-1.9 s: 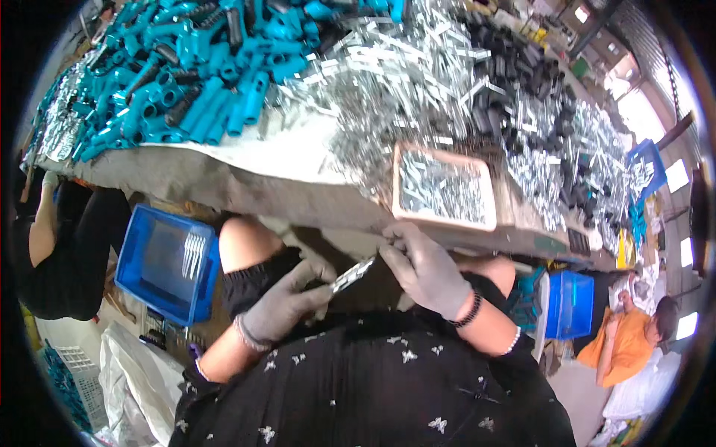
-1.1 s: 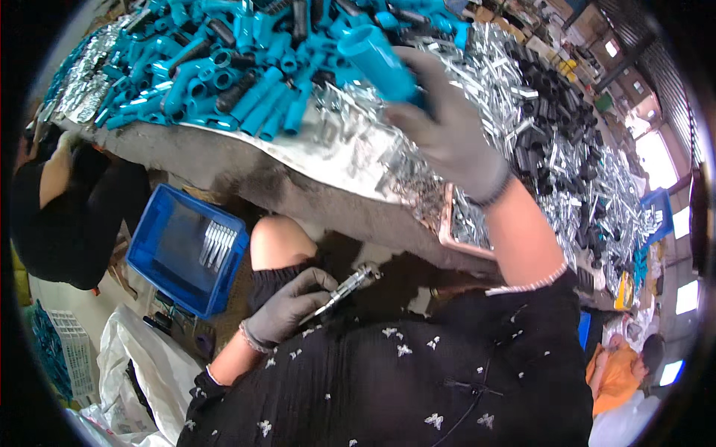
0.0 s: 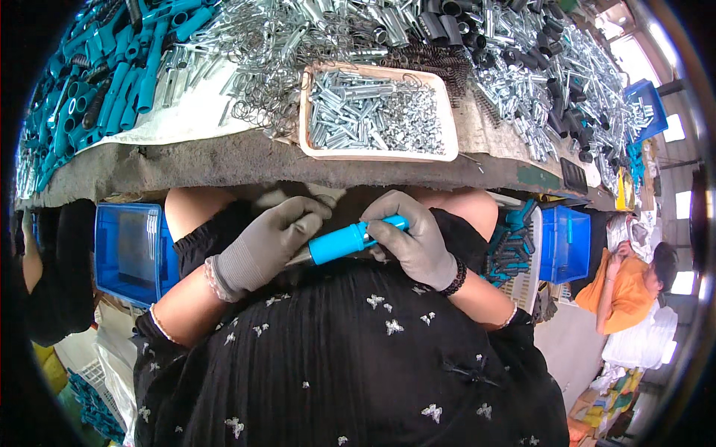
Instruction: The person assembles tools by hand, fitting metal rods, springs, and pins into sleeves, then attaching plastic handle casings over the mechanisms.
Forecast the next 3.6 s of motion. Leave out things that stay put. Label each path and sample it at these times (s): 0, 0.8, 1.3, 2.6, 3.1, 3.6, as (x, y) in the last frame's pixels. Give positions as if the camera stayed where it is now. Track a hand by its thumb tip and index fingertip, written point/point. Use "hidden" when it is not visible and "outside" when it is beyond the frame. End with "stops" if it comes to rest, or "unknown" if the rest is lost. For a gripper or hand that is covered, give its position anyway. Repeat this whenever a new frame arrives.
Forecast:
silver metal barrel mechanism: (302, 255) (267, 274) (268, 273) (289, 251) (299, 253) hidden
teal slotted plastic sleeve: (356, 237) (310, 213) (304, 218) (314, 169) (323, 171) (332, 179)
small flat metal piece: hidden (323, 169) (310, 212) hidden hidden hidden
small metal pin: hidden hidden hidden hidden (343, 165) (324, 191)
left hand: (322, 231)/(326, 201) (292, 230)/(311, 215) (297, 231)/(314, 222) (300, 192)/(322, 173) (308, 190)/(323, 165) (316, 219)/(314, 163)
right hand: (367, 229)/(367, 226) (332, 162)/(332, 161) (326, 206)/(331, 200) (408, 121)/(410, 114) (357, 177)/(348, 170) (328, 206)/(342, 191)

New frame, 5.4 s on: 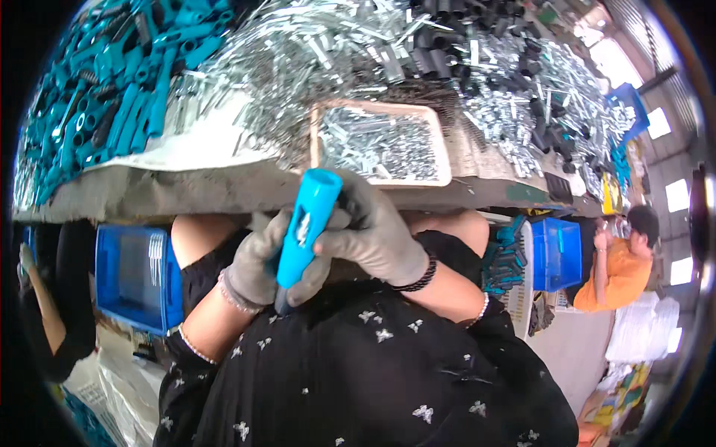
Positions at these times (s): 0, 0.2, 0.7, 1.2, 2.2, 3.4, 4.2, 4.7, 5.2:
silver metal barrel mechanism: (283, 299) (294, 285) (288, 234) (291, 223) (277, 286) hidden hidden hidden hidden
teal slotted plastic sleeve: (305, 227) (307, 206) (246, 166) (233, 156) (295, 223) (362, 259) (329, 237) (225, 270) (158, 291)
black plastic grip sleeve: hidden hidden hidden hidden (431, 65) (383, 237) (351, 225) (243, 252) (163, 269)
dark coil spring: hidden hidden hidden hidden hidden hidden (404, 203) (266, 233) (153, 246)
left hand: (264, 219)/(338, 224) (268, 219)/(341, 215) (226, 167)/(266, 154) (211, 166)/(259, 146) (282, 221)/(310, 222) (371, 244)/(381, 239) (345, 242)/(349, 228) (250, 280)/(240, 237) (171, 286)/(163, 260)
right hand: (320, 244)/(312, 172) (319, 213)/(320, 191) (282, 248)/(302, 235) (309, 199)/(270, 213) (439, 67)/(436, 54) (386, 241)/(398, 209) (435, 206)/(431, 196) (275, 219)/(274, 209) (156, 268)/(147, 247)

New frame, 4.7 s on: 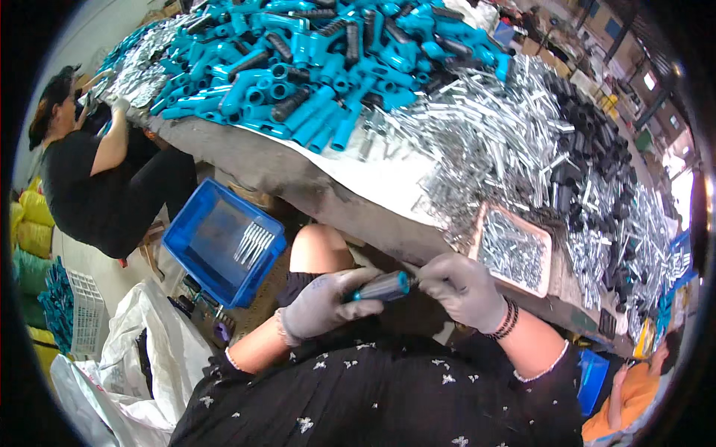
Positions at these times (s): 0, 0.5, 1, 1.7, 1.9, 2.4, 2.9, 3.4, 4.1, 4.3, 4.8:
teal slotted plastic sleeve: (360, 294) (273, 278) (289, 269) (368, 302) (401, 320) (420, 327) (418, 329) (407, 339) (432, 335) (430, 330) (426, 317)
black plastic grip sleeve: (385, 287) (291, 263) (304, 255) (398, 298) (431, 320) (444, 327) (443, 329) (433, 342) (453, 336) (459, 317) (441, 318)
dark coil spring: (415, 282) (306, 243) (324, 235) (429, 293) (465, 324) (476, 327) (476, 325) hidden hidden hidden hidden
teal and black pistol-grip handle: hidden hidden hidden (493, 247) (530, 288) (552, 315) (550, 306) (514, 361) (526, 353) (526, 322) (510, 329)
left hand: (384, 312)/(384, 274) (296, 282)/(290, 256) (300, 269)/(305, 253) (394, 319)/(392, 286) (423, 343)/(429, 307) (442, 348)/(440, 327) (438, 350)/(438, 326) (427, 354)/(427, 345) (444, 362)/(454, 327) (465, 344)/(468, 318) (444, 338)/(446, 320)
right hand: (429, 275)/(430, 267) (303, 263)/(294, 239) (368, 114)/(389, 102) (499, 250)/(488, 226) (544, 288)/(533, 262) (559, 328)/(548, 290) (561, 311)/(547, 291) (511, 361)/(519, 341) (552, 371)/(559, 333) (557, 393)/(559, 376) (538, 401)/(536, 389)

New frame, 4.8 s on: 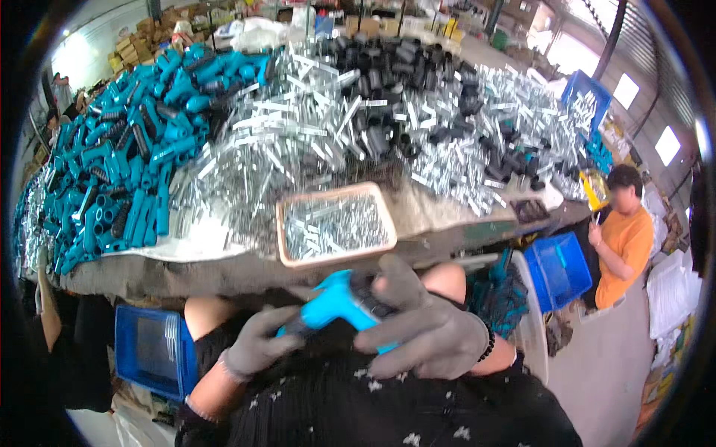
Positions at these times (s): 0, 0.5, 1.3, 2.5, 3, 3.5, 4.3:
teal slotted plastic sleeve: (282, 331) (287, 335) (251, 335) (249, 350) (253, 345) (248, 342) (248, 348)
black plastic grip sleeve: (298, 324) (305, 330) (218, 334) (214, 357) (218, 350) (217, 343) (213, 354)
teal and black pistol-grip handle: (349, 304) (366, 294) (186, 340) (188, 365) (190, 358) (191, 351) (181, 361)
left hand: (307, 340)/(310, 322) (313, 350)/(313, 320) (240, 327)/(261, 319) (245, 361)/(255, 334) (248, 350)/(259, 331) (239, 339)/(258, 328) (244, 353)/(257, 333)
right hand: (413, 367)/(379, 361) (400, 245)/(378, 239) (417, 166)/(424, 157) (314, 342)/(308, 319) (314, 343)/(308, 330) stops

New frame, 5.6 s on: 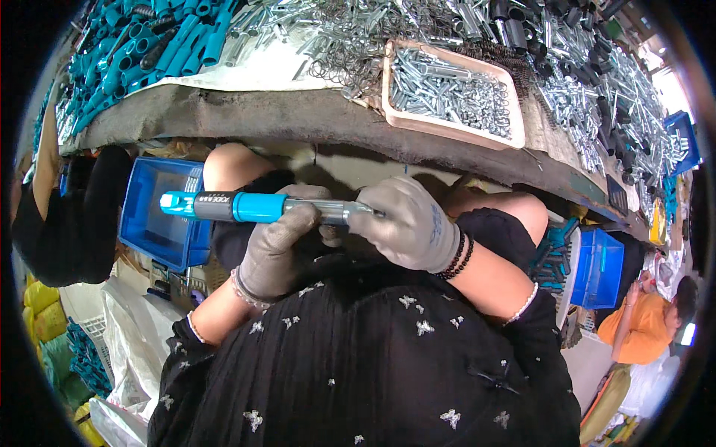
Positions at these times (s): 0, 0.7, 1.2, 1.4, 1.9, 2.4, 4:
silver metal barrel mechanism: (317, 210) (321, 221) (321, 221) (317, 218) (324, 224) (319, 222) (315, 201)
teal slotted plastic sleeve: (260, 207) (259, 221) (262, 227) (262, 216) (267, 220) (262, 219) (251, 190)
black plastic grip sleeve: (215, 206) (209, 221) (211, 231) (217, 213) (215, 215) (216, 217) (193, 183)
teal and black pistol-grip handle: (177, 205) (166, 222) (167, 229) (177, 211) (167, 209) (174, 214) (136, 177)
silver threaded nozzle tip: (364, 212) (362, 223) (357, 222) (352, 221) (361, 231) (368, 227) (351, 210)
left hand: (307, 209)/(332, 220) (306, 228)/(321, 213) (314, 232)/(323, 209) (313, 228)/(324, 206) (320, 235)/(323, 212) (312, 231)/(324, 211) (309, 197)/(311, 183)
right hand: (359, 229)/(351, 213) (360, 224)/(359, 220) (357, 230)/(357, 227) (353, 234)/(358, 211) (341, 254)/(357, 216) (355, 247)/(361, 214) (326, 222)/(359, 193)

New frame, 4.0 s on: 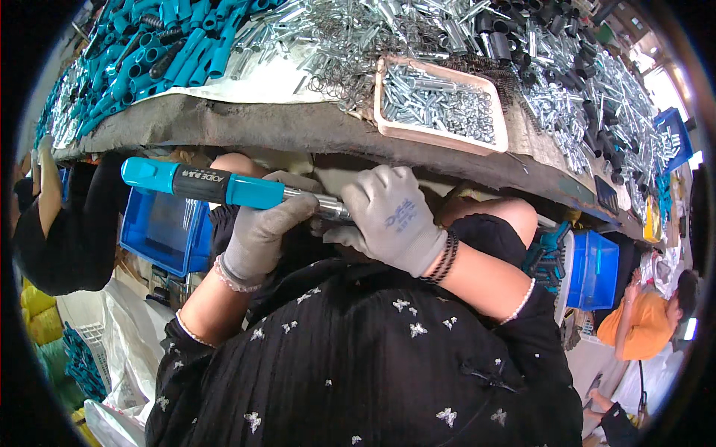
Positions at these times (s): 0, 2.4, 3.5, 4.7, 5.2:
silver metal barrel mechanism: (314, 203) (354, 176) hidden (345, 205) (251, 237)
teal slotted plastic sleeve: (255, 192) (305, 156) (315, 166) (309, 149) (326, 228)
black plastic grip sleeve: (201, 183) (242, 133) (276, 99) (269, 101) (363, 225)
teal and black pistol-grip handle: (148, 174) (117, 97) outside (212, 21) (429, 202)
silver threaded nozzle tip: (348, 212) hidden hidden hidden (240, 239)
left hand: (309, 199)/(311, 187) (369, 173)/(365, 168) (318, 256)/(330, 232) (344, 177)/(335, 184) (319, 238)/(311, 224)
right hand: (324, 224)/(355, 197) (326, 187)/(333, 176) (331, 267)/(337, 264) (326, 217)/(328, 209) (349, 234)/(338, 210)

